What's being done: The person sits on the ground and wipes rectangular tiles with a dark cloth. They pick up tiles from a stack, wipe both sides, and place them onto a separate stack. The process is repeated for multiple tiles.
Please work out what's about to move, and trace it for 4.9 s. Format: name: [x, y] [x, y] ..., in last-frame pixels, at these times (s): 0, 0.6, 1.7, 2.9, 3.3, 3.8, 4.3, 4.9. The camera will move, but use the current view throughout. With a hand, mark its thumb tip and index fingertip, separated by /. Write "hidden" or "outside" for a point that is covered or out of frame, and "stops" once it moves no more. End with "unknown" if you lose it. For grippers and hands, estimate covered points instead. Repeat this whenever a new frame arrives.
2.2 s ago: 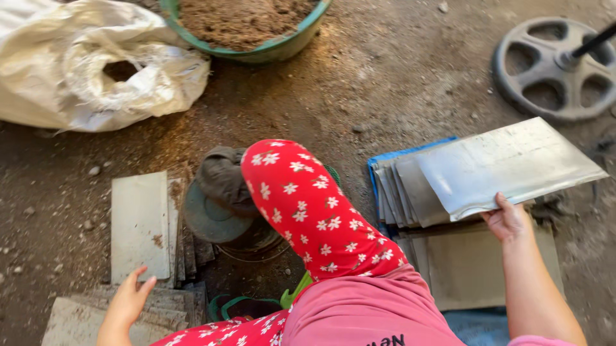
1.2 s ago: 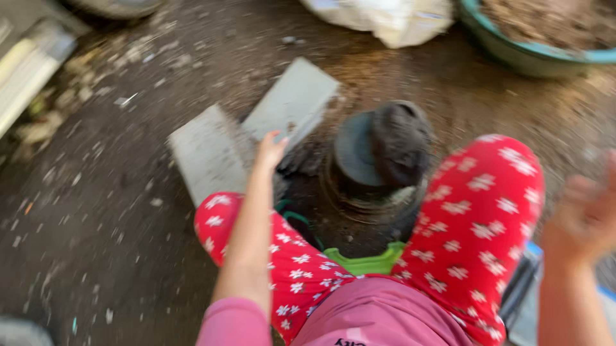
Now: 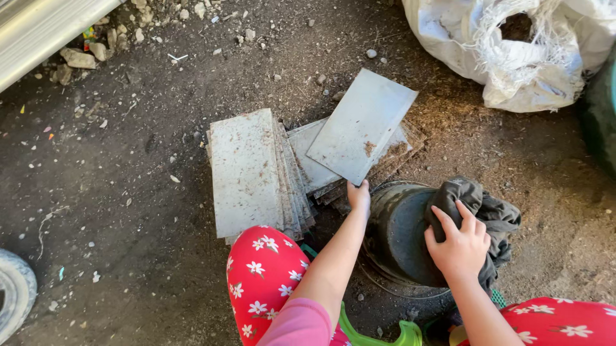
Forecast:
dark cloth: [476, 223] [470, 218] [481, 197] [517, 166] [425, 188] [389, 214] [565, 219] [515, 183]
gray rectangular tile: [362, 126] [340, 98] [369, 143] [420, 213] [414, 219] [424, 211] [408, 217] [418, 237]
left hand: [364, 170]/[350, 168] [321, 114]/[312, 108] [306, 180]/[304, 173] [347, 224]/[350, 223] [345, 222]/[348, 219] [344, 219]/[348, 217] [351, 239]/[355, 237] [438, 157]/[455, 168]
right hand: [431, 227]/[436, 208] [426, 221]/[431, 202] [485, 191]/[502, 172] [502, 172]/[505, 151] [407, 198]/[393, 184] [373, 236]/[363, 222] [542, 208]/[543, 186] [531, 191]/[549, 157]

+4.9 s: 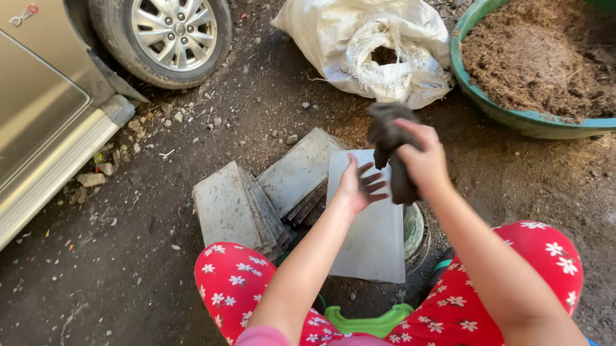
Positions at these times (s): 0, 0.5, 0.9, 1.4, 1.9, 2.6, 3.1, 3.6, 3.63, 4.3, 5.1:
dark cloth: [396, 149] [428, 132] [430, 142] [339, 204] [466, 134] [481, 182] [346, 195] [424, 123] [413, 122] [463, 149] [460, 165]
gray rectangular tile: [368, 221] [361, 217] [367, 230] [390, 204] [382, 210] [372, 208] [386, 205] [379, 205] [375, 202] [346, 187] [378, 206]
left hand: [354, 155]/[373, 159] [375, 160]/[367, 133] [336, 190]/[314, 178] [320, 222]/[318, 228] [320, 228]/[320, 234] [315, 224]/[313, 229] [321, 225]/[320, 231] [314, 201]/[315, 201] [312, 198]/[311, 196] [285, 207]/[287, 204] [344, 250]/[343, 240]
right hand: [404, 149]/[400, 123] [422, 137]/[420, 112] [421, 147]/[416, 124] [331, 218]/[318, 206] [445, 135]/[441, 121] [457, 173]/[454, 160] [338, 209]/[329, 202] [425, 123]/[413, 105] [414, 123]/[401, 104] [456, 144]/[448, 126] [470, 157]/[473, 133]

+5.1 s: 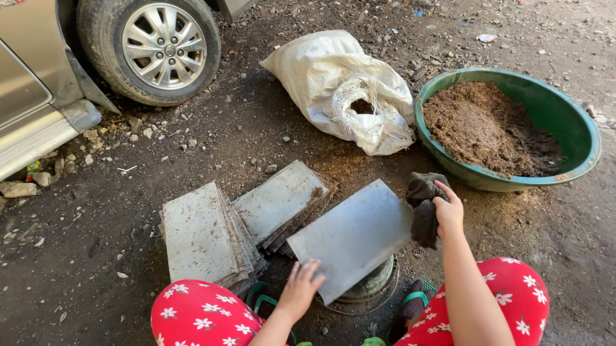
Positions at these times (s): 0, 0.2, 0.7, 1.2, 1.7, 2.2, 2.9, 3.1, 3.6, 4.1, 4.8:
dark cloth: [424, 206] [419, 199] [326, 247] [444, 200] [343, 228] [412, 199] [439, 177] [434, 173] [423, 179] [315, 251] [414, 191]
gray rectangular tile: [352, 238] [351, 238] [367, 235] [353, 245] [349, 249] [355, 253] [349, 258] [346, 263] [334, 240] [358, 248] [351, 259]
left hand: [319, 280]/[319, 270] [296, 266]/[296, 261] [311, 269]/[313, 263] [305, 268]/[305, 264] [289, 266]/[296, 266] [313, 289]/[320, 294] [387, 225]/[389, 207] [388, 228]/[385, 206] [275, 214]/[271, 222] [283, 262]/[280, 269] [283, 262]/[281, 268]
right hand: [433, 199]/[434, 179] [426, 197]/[427, 176] [315, 268]/[302, 253] [420, 192]/[417, 177] [330, 230]/[318, 221] [412, 186]/[404, 175] [465, 166]/[466, 143] [463, 162]/[461, 139] [442, 165]/[440, 145] [296, 257]/[287, 243] [398, 184]/[392, 173]

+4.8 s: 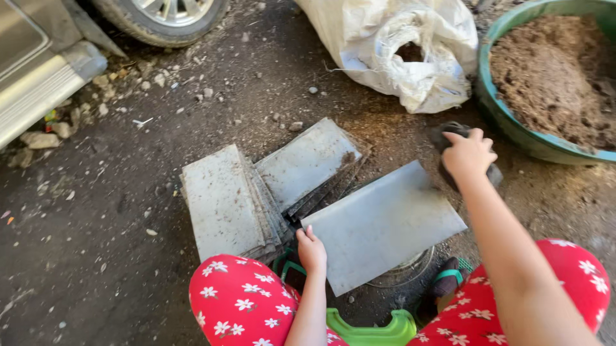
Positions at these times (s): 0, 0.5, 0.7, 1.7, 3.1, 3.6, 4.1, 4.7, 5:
dark cloth: [462, 156] [383, 212] [463, 197] [472, 144] [412, 204] [412, 204] [412, 204] [417, 201] [417, 202]
gray rectangular tile: [382, 227] [372, 232] [372, 223] [371, 195] outside outside hidden hidden hidden
left hand: [309, 226]/[307, 232] [305, 224]/[303, 231] [305, 220]/[303, 228] [308, 207]/[308, 208] [298, 207]/[300, 190] [300, 209]/[300, 193] [292, 177]/[284, 173] [308, 189]/[298, 193] [289, 204]/[289, 211]
right hand: [448, 151]/[442, 136] [378, 235]/[371, 215] [453, 202]/[456, 184] [459, 149]/[449, 136] outside outside [550, 285]/[559, 259] [393, 204]/[394, 188] [394, 208]/[395, 193]

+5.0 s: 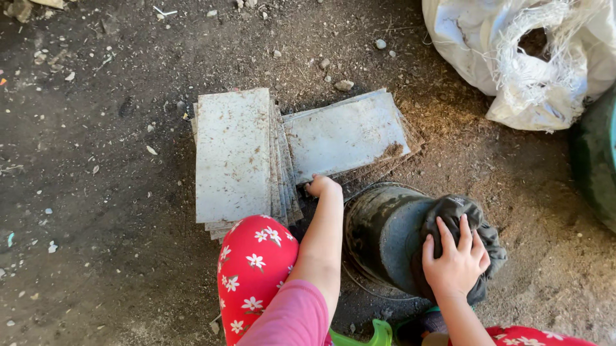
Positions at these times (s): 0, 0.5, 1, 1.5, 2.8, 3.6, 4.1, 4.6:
dark cloth: [460, 240] [458, 241] [458, 238] [455, 232] [456, 224] [405, 231] [430, 215] [437, 184]
gray rectangular tile: [345, 136] [357, 136] [362, 138] [359, 113] [371, 136] [413, 235] [404, 242] [411, 239]
left hand: [306, 172]/[305, 179] [331, 174]/[329, 175] [332, 174]/[327, 178] [319, 119]/[316, 119] [288, 156]/[284, 151] [339, 233]/[339, 232] [332, 248]/[333, 244] [334, 224]/[340, 222]
right hand: [430, 237]/[439, 221] [429, 236]/[438, 220] [425, 232]/[435, 214] [420, 224]/[431, 206] [474, 205]/[477, 188] [425, 218]/[417, 194] [433, 234]/[434, 215] [428, 202]/[421, 185]

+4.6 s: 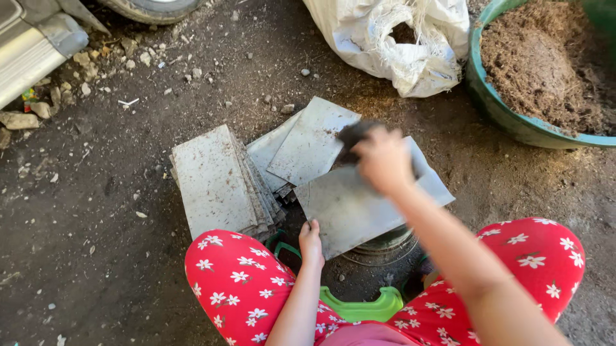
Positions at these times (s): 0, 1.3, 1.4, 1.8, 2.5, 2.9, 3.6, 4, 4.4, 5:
dark cloth: [370, 149] [419, 178] [437, 167] [465, 142] [442, 94] [488, 112] [451, 133] [354, 198] [407, 170] [404, 151]
gray rectangular tile: [371, 199] [363, 201] [364, 200] [377, 198] [377, 198] [365, 201] [364, 204] [384, 205] [371, 219] [351, 199]
left hand: [314, 220]/[319, 218] [310, 224]/[312, 222] [308, 223]/[311, 221] [357, 270]/[356, 272] [376, 53]/[400, 63] [390, 156]/[391, 127] [300, 176]/[291, 180] [302, 204]/[302, 213] [305, 211]/[304, 219] [292, 202]/[293, 211]
right hand: [368, 163]/[358, 153] [411, 187]/[407, 177] [431, 173]/[426, 162] [486, 126]/[483, 107] [441, 125]/[437, 100] [489, 110]/[496, 85] [446, 133]/[443, 110] [328, 210]/[315, 197] [385, 175]/[375, 164] [403, 159]/[393, 147]

